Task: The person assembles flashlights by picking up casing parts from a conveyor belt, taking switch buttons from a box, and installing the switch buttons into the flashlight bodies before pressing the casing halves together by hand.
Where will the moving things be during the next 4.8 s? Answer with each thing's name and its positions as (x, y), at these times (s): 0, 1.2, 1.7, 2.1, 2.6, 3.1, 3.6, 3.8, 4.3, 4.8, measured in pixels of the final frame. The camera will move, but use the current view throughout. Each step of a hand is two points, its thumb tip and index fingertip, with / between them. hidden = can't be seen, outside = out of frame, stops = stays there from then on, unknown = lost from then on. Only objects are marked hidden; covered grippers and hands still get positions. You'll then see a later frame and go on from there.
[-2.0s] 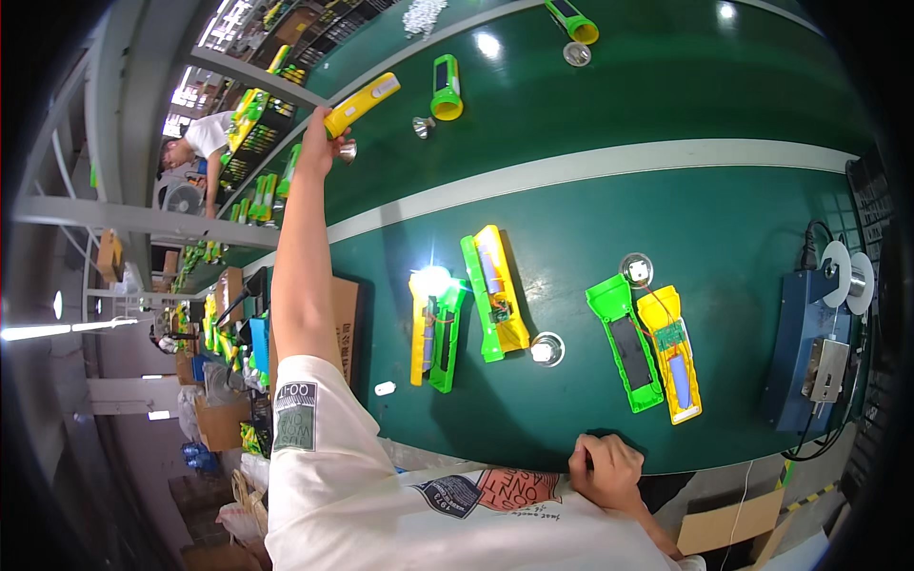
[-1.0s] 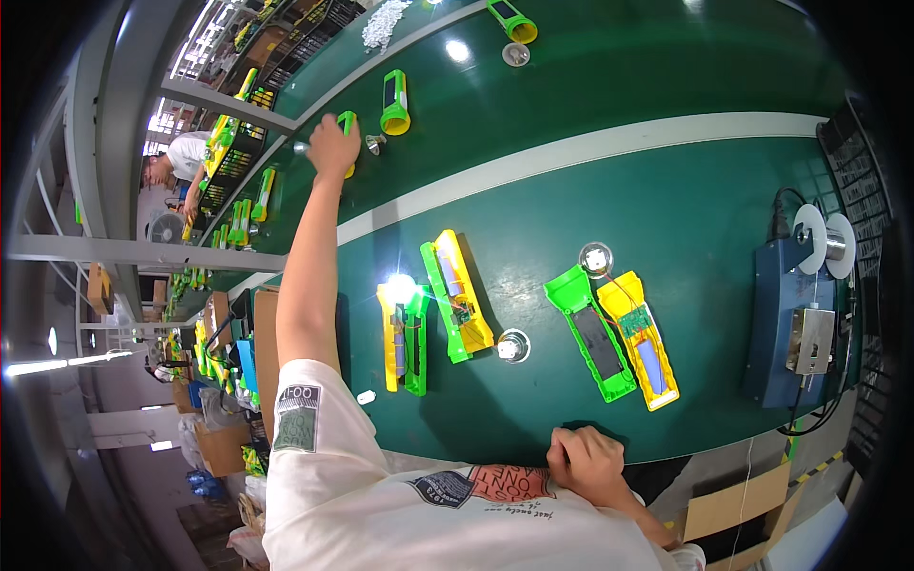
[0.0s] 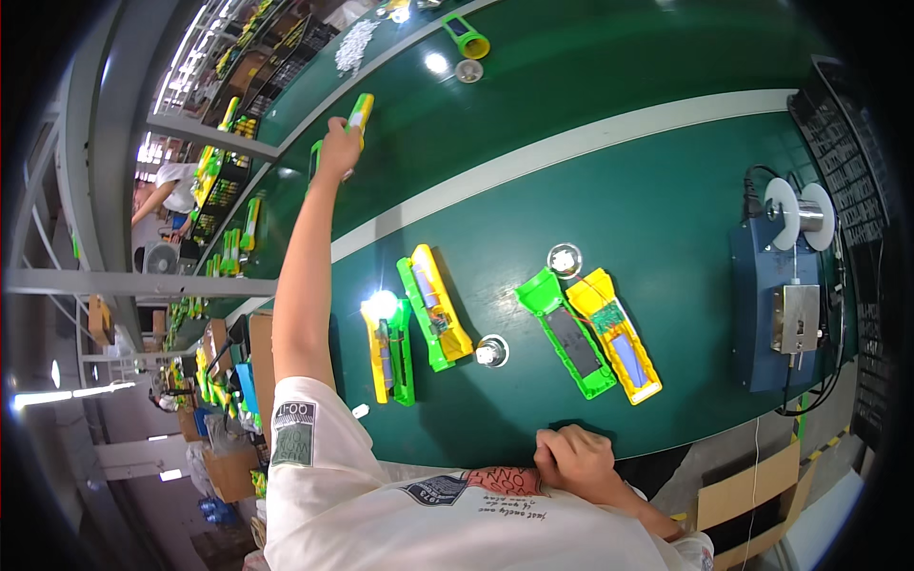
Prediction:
green and yellow flashlight: (358, 118) (358, 144) stops
green and yellow flashlight: (464, 36) (403, 34) (447, 68) stops
green and yellow flashlight casing with wired reflector: (593, 334) (593, 334) (593, 334) (593, 334) (593, 334) (593, 334) (602, 333) (605, 344) (596, 382) (581, 389)
left hand: (356, 124)/(346, 122) (366, 48)/(386, 48) (466, 73)/(428, 60) (304, 104)/(288, 90) (500, 428)/(492, 422) (506, 427)/(502, 424) (591, 346)/(572, 323) (603, 358)/(592, 328) (584, 403)/(577, 351) (586, 429)/(571, 372)
right hand: (546, 446)/(547, 438) (549, 455)/(553, 443) (556, 430)/(557, 429) (562, 414)/(564, 413) (616, 401)/(619, 400) (644, 295)/(667, 267) (620, 324)/(638, 310) (613, 333)/(635, 311) (635, 342)/(624, 324) (613, 361)/(610, 335)

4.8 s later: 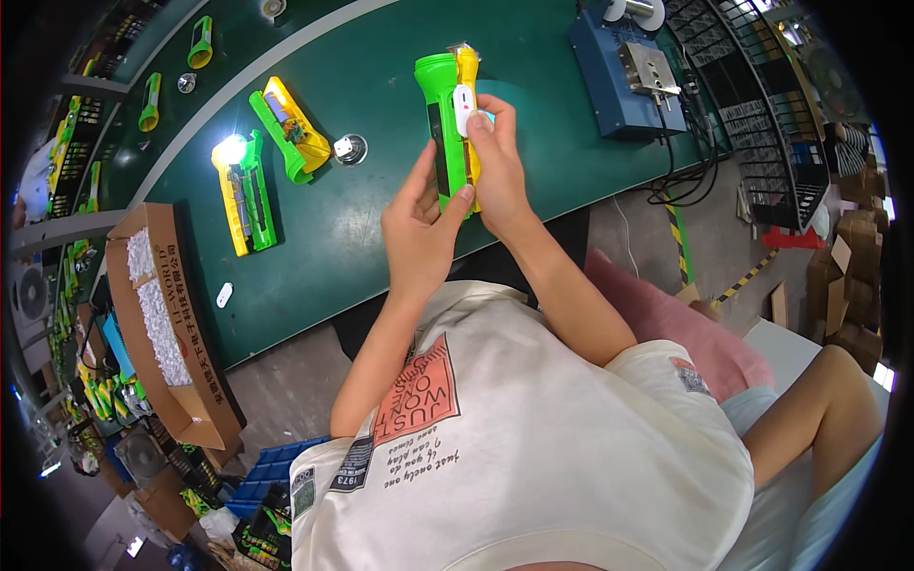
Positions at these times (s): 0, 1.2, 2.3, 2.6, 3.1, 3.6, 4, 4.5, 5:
green and yellow flashlight casing with wired reflector: (451, 126) (448, 136) (450, 152) (385, 199) (354, 221) (403, 212) (428, 203) (408, 199) (401, 214)
left hand: (471, 190)/(436, 143) (459, 200)/(424, 155) (472, 234)/(433, 188) (456, 273)/(400, 222) (440, 293)/(398, 257) (195, 347)/(187, 342) (228, 331)/(220, 327) (198, 379)/(186, 375) (157, 356)/(152, 350)
right hand: (476, 113)/(467, 102) (468, 123)/(460, 102) (445, 163)/(448, 131) (411, 203)/(400, 164) (379, 236)/(365, 191) (415, 231)/(406, 185) (442, 222)/(431, 174) (437, 220)/(418, 171) (430, 244)/(411, 189)

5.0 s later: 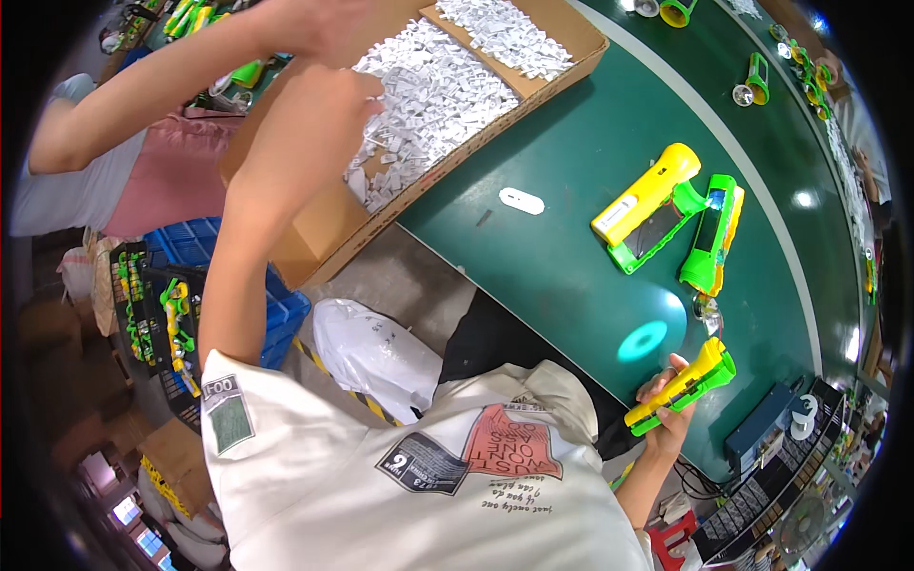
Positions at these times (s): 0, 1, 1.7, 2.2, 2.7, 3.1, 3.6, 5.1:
green and yellow flashlight casing with wired reflector: (683, 387) (681, 387) (670, 373) (665, 368) (685, 383) (677, 381) (683, 397) (676, 405)
white oval plastic cover: hidden hidden hidden hidden (367, 123) (625, 304) (636, 330) (686, 388)
left hand: (369, 103)/(370, 88) (357, 179)/(353, 170) (349, 177)/(345, 159) (340, 161)/(330, 154) (378, 134)/(344, 139) (633, 300)/(633, 281) (653, 321)/(660, 303) (678, 401)/(699, 367)
right hand: (661, 410)/(676, 354) (657, 410)/(672, 354) (646, 397)/(661, 344) (645, 393)/(658, 339) (665, 403)/(677, 349) (663, 396)/(669, 348) (670, 407)/(676, 368) (655, 414)/(678, 383)

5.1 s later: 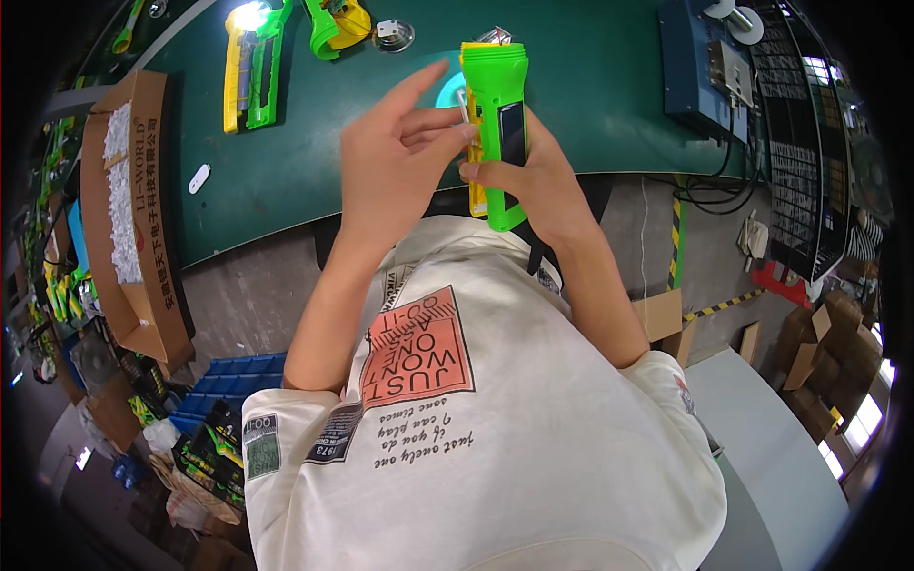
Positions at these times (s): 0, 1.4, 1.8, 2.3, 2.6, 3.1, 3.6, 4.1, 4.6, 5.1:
green and yellow flashlight casing with wired reflector: (496, 134) (481, 150) (446, 174) (441, 179) (442, 177) (426, 173) (432, 177) (428, 186) (425, 205) (407, 208)
white oval plastic cover: (463, 108) (457, 145) (435, 186) (434, 188) (435, 189) hidden hidden hidden hidden hidden
left hand: (467, 129)/(450, 77) (439, 135)/(429, 107) (434, 143)/(446, 129) (428, 150)/(429, 124) (439, 195)/(434, 122) (461, 206)/(442, 121) (471, 205)/(447, 128) (466, 221)/(449, 141) (399, 248)/(427, 82) (433, 240)/(349, 85)
right hand: (469, 169)/(472, 114) (466, 196)/(453, 156) (444, 230)/(433, 197) (450, 233)/(419, 198) (444, 236)/(428, 204) (432, 241)/(427, 180) (434, 241)/(425, 184) (438, 266)/(415, 210) (431, 275)/(407, 205) (428, 273)/(405, 218)

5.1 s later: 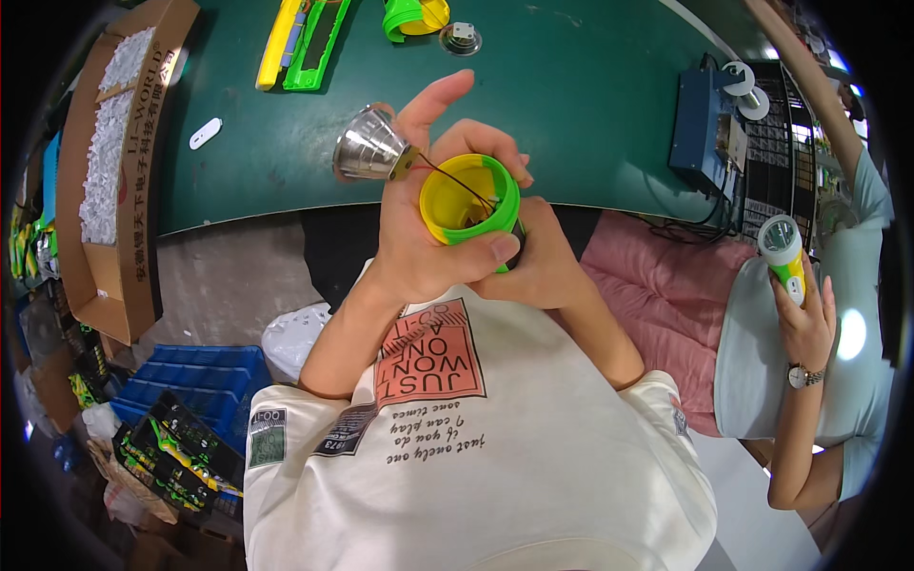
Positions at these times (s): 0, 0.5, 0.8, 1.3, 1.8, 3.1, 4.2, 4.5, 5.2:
green and yellow flashlight casing with wired reflector: (473, 208) (467, 242) (485, 189) (505, 197) (555, 183) (549, 160) (516, 172) (522, 179) (522, 181)
white oval plastic cover: hidden (481, 261) (507, 167) (534, 177) hidden hidden (547, 157) (548, 166) (549, 169)
small white switch button: hidden hidden hidden hidden hidden (109, 127) (492, 150) (508, 149) (512, 152)
left hand: (514, 244)/(454, 74) (470, 245)/(502, 100) (507, 97)/(492, 88) (444, 93)/(495, 141) (109, 135)/(104, 130) (114, 129)/(109, 120) (485, 148)/(487, 131) (502, 149)/(500, 133) (510, 139)/(504, 115)
right hand: (467, 276)/(449, 219) (462, 292)/(444, 250) (484, 258)/(444, 202) (513, 260)/(473, 197) (540, 238)/(518, 175) (537, 207)/(518, 151) (513, 244)/(471, 178) (513, 253)/(475, 182) (511, 248)/(476, 189)

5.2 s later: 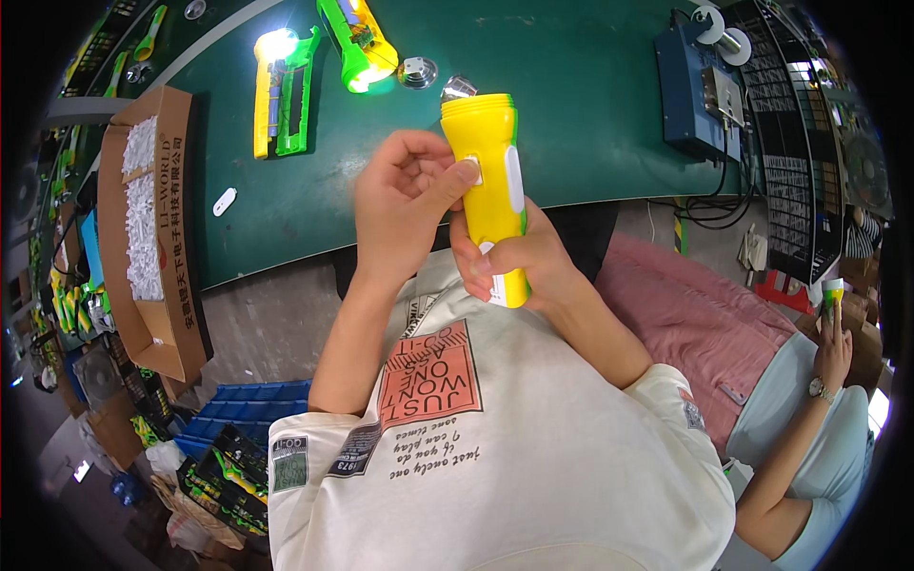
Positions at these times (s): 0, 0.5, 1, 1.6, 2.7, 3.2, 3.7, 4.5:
green and yellow flashlight casing with wired reflector: (490, 197) (494, 226) (498, 213) (481, 217) (462, 196) (434, 195) (478, 186) (503, 174)
white oval plastic cover: (514, 178) (516, 213) (516, 199) (499, 201) (481, 206) (436, 202) (462, 196) hidden
small white switch button: (473, 171) (477, 181) (480, 190) (463, 192) hidden hidden hidden hidden
left hand: (466, 161)/(458, 138) (478, 188)/(507, 182) (468, 175)/(510, 184) (449, 176)/(497, 192) (444, 181)/(463, 126) (368, 211)/(395, 127) (416, 217)/(404, 136) (324, 190)/(301, 96)
right hand: (488, 264)/(451, 214) (484, 289)/(466, 251) (491, 275)/(479, 253) (475, 281)/(470, 260) (469, 274)/(463, 233) (489, 258)/(477, 206) (528, 219)/(541, 169) (507, 221)/(544, 132)

